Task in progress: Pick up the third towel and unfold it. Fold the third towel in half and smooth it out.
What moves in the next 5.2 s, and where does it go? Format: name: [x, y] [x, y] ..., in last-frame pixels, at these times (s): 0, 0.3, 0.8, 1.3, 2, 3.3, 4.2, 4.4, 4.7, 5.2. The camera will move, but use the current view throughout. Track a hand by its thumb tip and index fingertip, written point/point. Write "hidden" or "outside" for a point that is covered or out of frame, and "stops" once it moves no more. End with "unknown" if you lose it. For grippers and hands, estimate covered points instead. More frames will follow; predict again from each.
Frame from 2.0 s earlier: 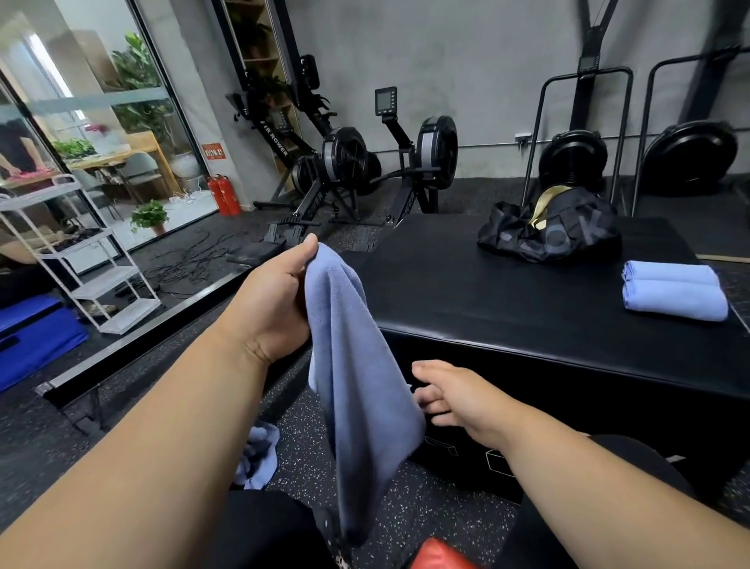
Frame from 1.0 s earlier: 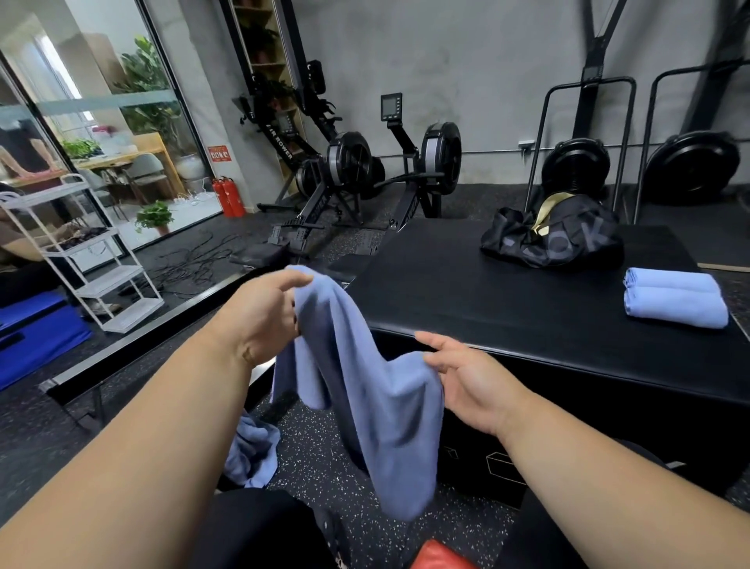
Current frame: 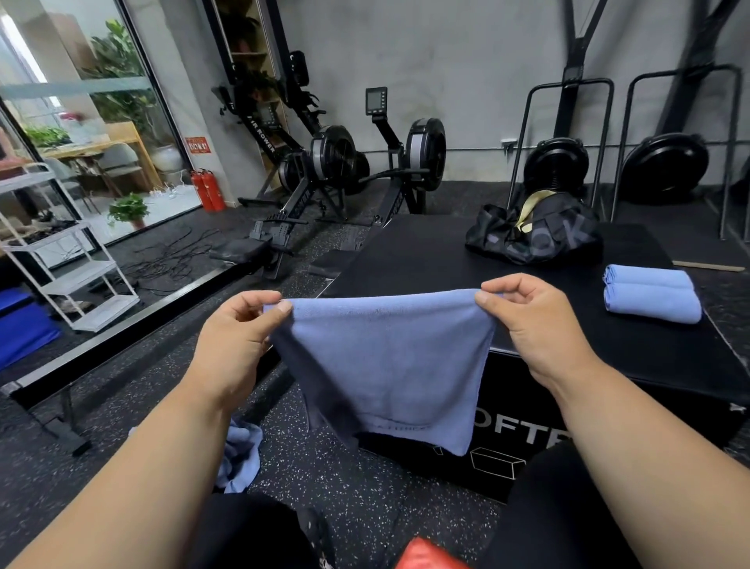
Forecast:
light blue towel: [384, 364] [408, 348] [434, 290] [447, 289] [452, 292] [461, 285] [460, 286] [460, 286] [460, 286] [453, 283]
left hand: [288, 305]/[281, 298] [316, 288]/[297, 282] [360, 218]/[342, 216] [384, 304]/[376, 303] [384, 302]/[378, 316] [388, 309]/[387, 315] [395, 321]/[400, 313] [398, 317]/[402, 312] [397, 313]/[397, 314] [389, 299]/[392, 300]
right hand: [477, 295]/[484, 291] [504, 276]/[504, 266] [506, 217]/[494, 206] [484, 302]/[490, 302] [489, 322]/[492, 311] [514, 317]/[506, 302] [496, 334]/[496, 325] stops

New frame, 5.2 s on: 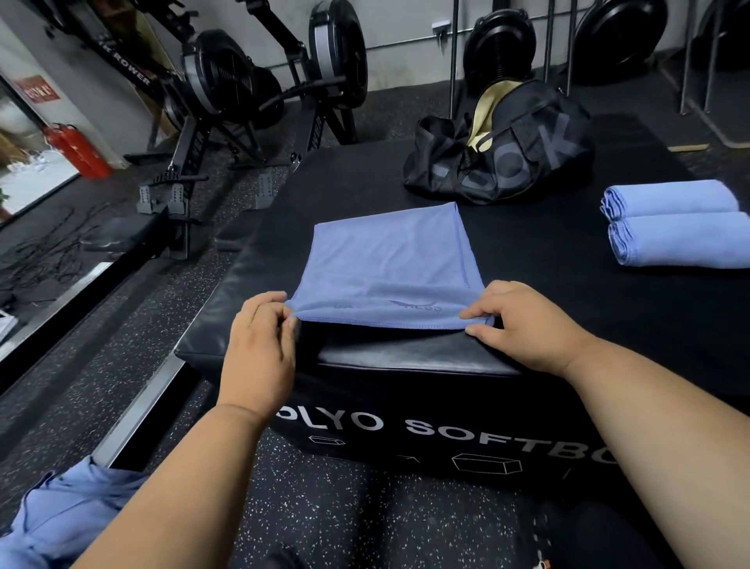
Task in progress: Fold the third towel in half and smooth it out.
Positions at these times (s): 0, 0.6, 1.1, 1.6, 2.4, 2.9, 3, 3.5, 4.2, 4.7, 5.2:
light blue towel: [389, 270] [386, 287] [387, 278] [387, 275] [378, 274] [379, 276] [377, 277] [377, 279] [378, 278] [360, 285] [278, 406]
left hand: [289, 320]/[294, 322] [302, 376]/[312, 361] [294, 341]/[297, 334] [289, 329]/[294, 320] [267, 326]/[271, 321] [268, 336]/[271, 330] [268, 337]/[271, 332] [268, 339]/[271, 333] [272, 333]/[275, 331] [233, 327]/[233, 328] [27, 377]/outside
right hand: [469, 330]/[460, 318] [494, 332]/[481, 329] [480, 339]/[474, 326] [479, 332]/[473, 329] [484, 318]/[466, 316] [479, 307]/[462, 298] [482, 305]/[462, 298] [481, 330]/[476, 328] [464, 341]/[465, 338] [478, 294]/[467, 295] [459, 353]/[433, 350]

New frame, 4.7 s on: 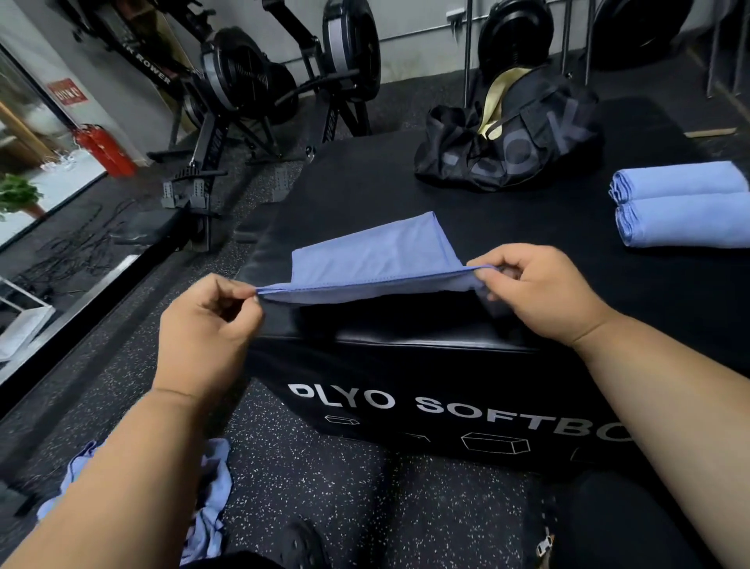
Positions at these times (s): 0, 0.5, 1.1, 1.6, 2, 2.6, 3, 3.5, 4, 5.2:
light blue towel: [370, 263] [298, 358] outside outside outside outside outside outside outside outside
left hand: [257, 301]/[256, 301] [93, 330]/[71, 341] outside outside outside outside outside outside outside outside
right hand: [482, 271]/[471, 273] [457, 315]/[433, 312] [410, 472]/[443, 509] outside outside [420, 566]/outside outside outside outside outside

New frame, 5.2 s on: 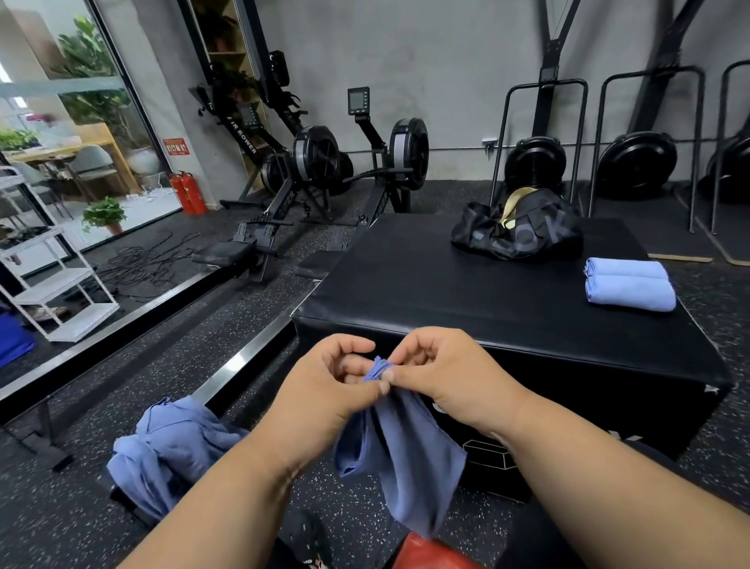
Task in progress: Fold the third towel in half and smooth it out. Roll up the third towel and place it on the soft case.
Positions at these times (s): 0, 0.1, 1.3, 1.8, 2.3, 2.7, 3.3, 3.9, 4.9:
light blue towel: [401, 448] [400, 443] [322, 351] [321, 348] [372, 352] [421, 347] [459, 293] [451, 311] [448, 303]
left hand: [389, 388]/[373, 351] [372, 382]/[362, 346] [285, 237]/[276, 196] [235, 246]/[231, 210] [255, 290]/[252, 266] [316, 317]/[316, 294] [380, 286]/[385, 272] [392, 294]/[391, 294] [399, 316]/[390, 308]
right hand: [385, 376]/[394, 370] [387, 375]/[393, 369] [398, 426]/[401, 430] [425, 397]/[428, 411] [485, 350]/[505, 357] [528, 323]/[551, 332] [529, 249]/[526, 255] [497, 284]/[499, 286] [506, 298]/[503, 289]

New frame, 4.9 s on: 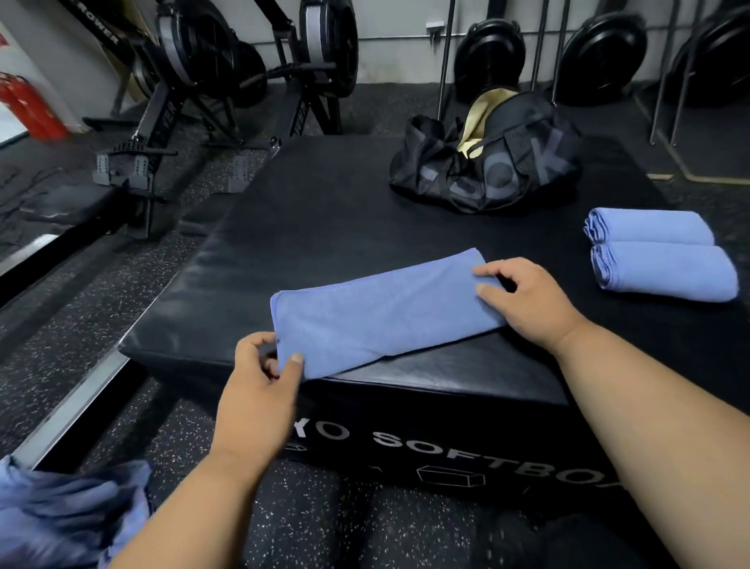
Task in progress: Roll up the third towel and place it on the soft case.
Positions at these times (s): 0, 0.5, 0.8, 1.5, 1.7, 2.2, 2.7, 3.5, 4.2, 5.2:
light blue towel: [384, 312] [374, 318] [372, 321] [378, 317] [383, 316] [383, 314] [381, 315] [337, 287] [326, 273] [314, 269]
left hand: [297, 353]/[280, 340] [274, 365]/[256, 352] [271, 352]/[252, 357] [268, 299]/[273, 300] [313, 285]/[310, 269] [330, 301]/[314, 272] [336, 302]/[313, 274] [287, 337]/[287, 294] [296, 340]/[291, 316] [281, 348]/[283, 317]
right hand: [479, 290]/[472, 273] [472, 293]/[464, 274] [476, 296]/[466, 274] [476, 296]/[466, 268] [477, 296]/[466, 268] [465, 304]/[462, 268] [425, 290]/[438, 256] [380, 216]/[385, 212] [350, 227]/[362, 198] [325, 341]/[332, 324]

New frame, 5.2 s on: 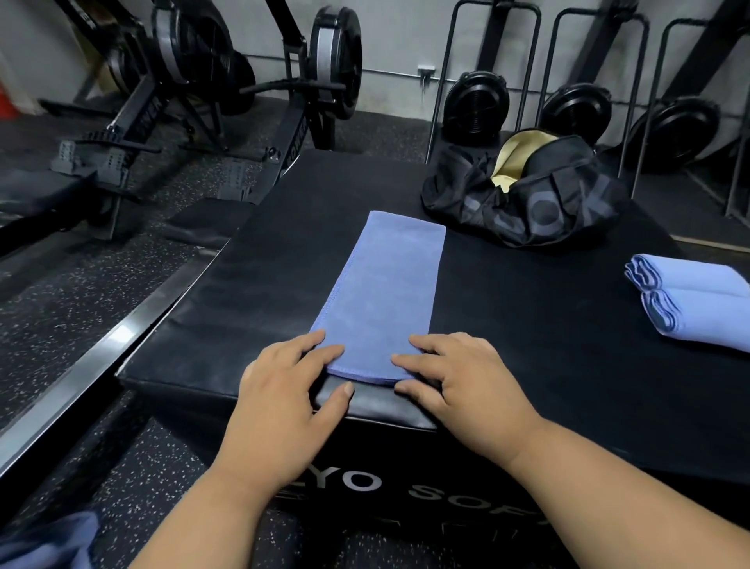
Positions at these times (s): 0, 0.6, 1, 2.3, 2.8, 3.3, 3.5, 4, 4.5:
light blue towel: [384, 296] [387, 294] [396, 299] [384, 321] [384, 321] [384, 319] [384, 319] [381, 313] [381, 320]
left hand: [347, 388]/[341, 349] [346, 371]/[347, 351] [363, 390]/[356, 373] [352, 343]/[339, 351] [360, 350]/[344, 321] [353, 351]/[344, 329] [347, 351]/[347, 329] [379, 395]/[383, 348] [368, 379]/[369, 366]
right hand: [400, 381]/[394, 359] [393, 380]/[405, 378] [418, 362]/[428, 368] [418, 350]/[423, 353] [417, 346]/[431, 348] [428, 337]/[437, 335] [423, 341]/[435, 339] [405, 383]/[394, 342] [415, 402]/[404, 354]

